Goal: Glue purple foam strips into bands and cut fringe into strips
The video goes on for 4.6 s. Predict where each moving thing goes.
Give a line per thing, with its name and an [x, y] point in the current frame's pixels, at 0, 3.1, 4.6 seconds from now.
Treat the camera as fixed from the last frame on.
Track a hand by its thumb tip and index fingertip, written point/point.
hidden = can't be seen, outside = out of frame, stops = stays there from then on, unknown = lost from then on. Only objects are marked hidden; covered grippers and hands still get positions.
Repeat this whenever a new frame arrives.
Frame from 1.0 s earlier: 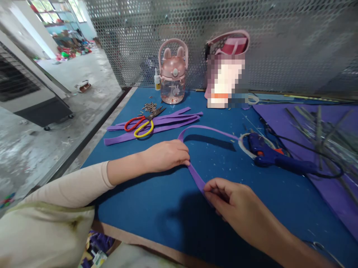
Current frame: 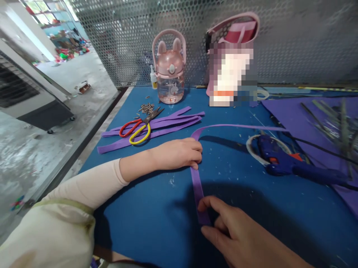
purple foam strip: [196, 135] [194, 142] [199, 141]
blue hot glue gun: [282, 162] [255, 199] [250, 182]
left hand: [201, 167]/[197, 164] [200, 190]/[198, 161] [194, 192]/[191, 192]
right hand: [203, 223]/[196, 210] [249, 205]/[256, 214] [243, 190]/[245, 196]

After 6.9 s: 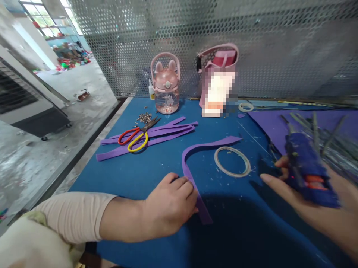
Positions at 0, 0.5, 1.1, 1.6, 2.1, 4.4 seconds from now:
purple foam strip: [186, 153] [187, 152] [185, 154] [185, 146] [189, 147] [185, 169]
blue hot glue gun: [308, 170] [280, 166] [267, 174] [267, 174] [267, 174] hidden
thin white tape ring: [232, 162] [253, 173] [250, 172] stops
left hand: [197, 206]/[192, 196] [197, 203]/[194, 194] [190, 180]/[199, 178] [191, 173]/[187, 170] [192, 160]/[192, 156] [171, 185]/[179, 156]
right hand: [259, 173]/[273, 165] [272, 175]/[280, 172] [205, 232]/[191, 203] [206, 238]/[195, 220] outside/[190, 218] unknown

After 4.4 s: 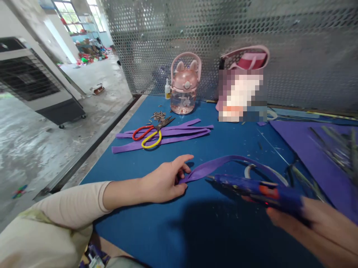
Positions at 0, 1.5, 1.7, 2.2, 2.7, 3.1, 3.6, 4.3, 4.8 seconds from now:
purple foam strip: [199, 172] [209, 162] [209, 163] [210, 163] [210, 162] [206, 157] [200, 157] [214, 171] [208, 175]
blue hot glue gun: hidden [240, 168] [241, 168] [244, 167] [243, 167] [262, 161] [273, 179] [280, 184] [280, 184]
left hand: [183, 186]/[193, 158] [190, 185]/[206, 168] [192, 184]/[207, 169] [199, 169]/[204, 168] [203, 169]/[208, 163] [196, 172]/[198, 165] [202, 174]/[188, 176] [231, 190]/[217, 189] [224, 192]/[210, 189]

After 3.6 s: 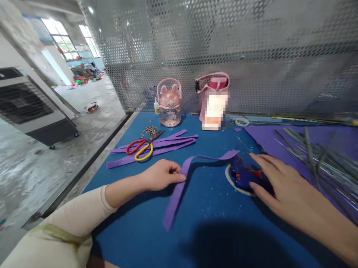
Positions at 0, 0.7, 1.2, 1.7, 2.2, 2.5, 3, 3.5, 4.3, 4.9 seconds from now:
purple foam strip: [186, 164] [197, 175] [193, 178] [173, 163] [187, 162] [188, 164] [182, 168] [187, 173] [191, 187] [183, 189]
blue hot glue gun: [249, 177] [247, 179] [247, 179] [247, 179] [247, 179] [247, 179] [250, 171] [245, 185] [230, 185] [216, 189]
left hand: [189, 179]/[178, 182] [207, 187]/[201, 190] [203, 190]/[195, 191] [178, 147]/[186, 156] [191, 158]/[188, 164] [187, 174]/[187, 172] [187, 192]/[186, 173] [185, 199]/[194, 174] [184, 189]/[195, 183] [178, 192]/[183, 189]
right hand: [248, 181]/[247, 162] [202, 201]/[210, 219] [200, 218]/[211, 235] [201, 202]/[213, 219] [190, 210]/[212, 236] [235, 186]/[238, 190] [259, 176]/[253, 164] [248, 196]/[257, 209] [240, 195]/[251, 210] [227, 196]/[228, 204]

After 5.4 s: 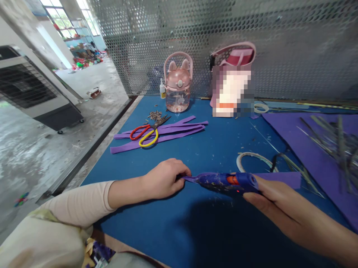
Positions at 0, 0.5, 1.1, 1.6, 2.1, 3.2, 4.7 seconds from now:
purple foam strip: [190, 179] [189, 176] [190, 177] [195, 170] [196, 164] [207, 165] [198, 150]
blue hot glue gun: [230, 182] [239, 179] [240, 175] [260, 159] [308, 145] [277, 167] [277, 167]
left hand: [182, 179]/[190, 180] [173, 175]/[182, 177] [173, 184]/[185, 181] [187, 177]/[190, 179] [186, 175]/[195, 166] [221, 179]/[213, 178] [209, 159]/[201, 161]
right hand: [243, 193]/[244, 199] [248, 190]/[252, 196] [249, 184]/[256, 194] [266, 167]/[265, 183] [301, 155]/[291, 165] [226, 193]/[225, 191] [226, 200]/[238, 221]

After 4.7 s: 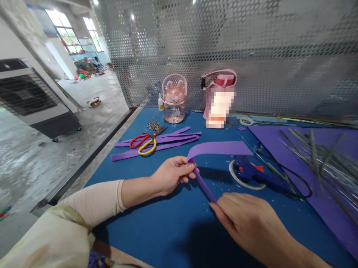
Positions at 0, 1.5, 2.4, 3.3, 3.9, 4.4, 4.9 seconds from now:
purple foam strip: [192, 158] [182, 189] [192, 170] [214, 183] [194, 186] [195, 188] [195, 189]
blue hot glue gun: [253, 172] [253, 172] [248, 170] [254, 171] [251, 171] [275, 153] [310, 158]
left hand: [202, 165]/[195, 168] [166, 173]/[171, 179] [195, 162]/[197, 163] [203, 169]/[204, 157] [194, 165]/[196, 164] [196, 182]/[195, 168] [193, 175]/[195, 168]
right hand: [216, 202]/[228, 222] [231, 189]/[228, 177] [255, 178]/[242, 161] [206, 182]/[208, 186] [262, 176]/[253, 158] [272, 163]/[286, 139] [285, 166]/[282, 147]

